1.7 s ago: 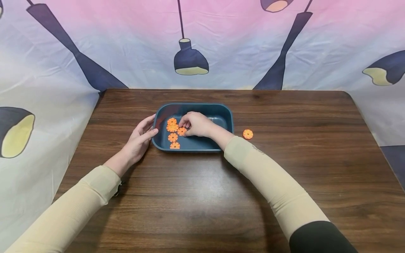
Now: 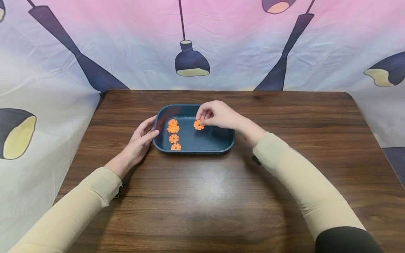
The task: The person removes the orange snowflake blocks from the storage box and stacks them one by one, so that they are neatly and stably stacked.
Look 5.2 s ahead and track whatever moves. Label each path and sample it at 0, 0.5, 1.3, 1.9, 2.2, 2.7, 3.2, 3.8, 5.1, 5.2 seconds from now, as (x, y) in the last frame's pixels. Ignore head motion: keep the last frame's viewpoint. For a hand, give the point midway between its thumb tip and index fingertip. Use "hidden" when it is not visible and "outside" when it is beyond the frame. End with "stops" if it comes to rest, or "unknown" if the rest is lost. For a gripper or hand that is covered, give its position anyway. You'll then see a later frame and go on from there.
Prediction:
orange snowflake block: (199, 124) (220, 119) (249, 127) (249, 133) stops
right hand: (194, 121) (216, 115) (246, 123) (247, 129) (246, 130) (246, 131) (246, 129) (233, 111) (181, 131) (179, 132)

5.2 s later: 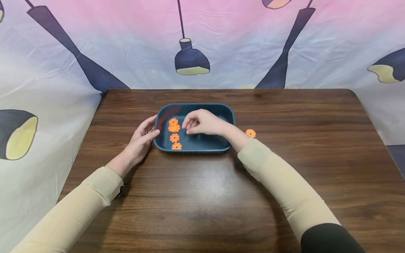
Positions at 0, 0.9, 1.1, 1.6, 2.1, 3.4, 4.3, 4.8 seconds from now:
orange snowflake block: (177, 146) (177, 146) (176, 146) (177, 145) (181, 143) (219, 120) (249, 125) (250, 131)
right hand: (179, 131) (169, 144) (169, 146) (170, 146) (175, 140) (215, 117) (246, 121) (247, 127)

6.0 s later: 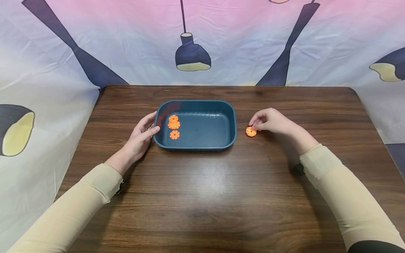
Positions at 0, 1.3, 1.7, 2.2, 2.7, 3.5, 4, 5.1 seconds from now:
right hand: (247, 127) (205, 109) (190, 114) (178, 120) (171, 127) (168, 134) (167, 135) (172, 132)

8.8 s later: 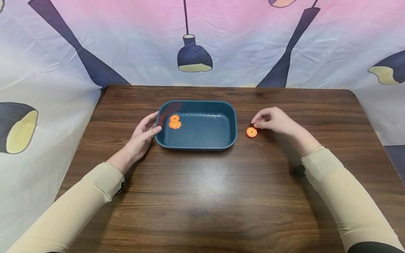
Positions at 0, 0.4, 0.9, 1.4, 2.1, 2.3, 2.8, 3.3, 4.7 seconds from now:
right hand: (249, 124) (244, 113) (221, 106) (199, 107) (179, 112) (176, 114) (171, 117) (170, 119) (169, 121)

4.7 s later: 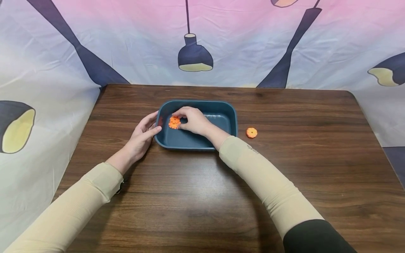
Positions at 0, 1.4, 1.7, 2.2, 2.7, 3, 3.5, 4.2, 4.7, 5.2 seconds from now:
orange snowflake block: (175, 121) (176, 115) (184, 110) (215, 108) (240, 112) (248, 119) (253, 129) (252, 131) stops
right hand: (169, 121) (172, 113) (182, 108) (212, 105) (238, 110) (246, 115) (250, 124) (248, 128) (248, 128) (246, 123)

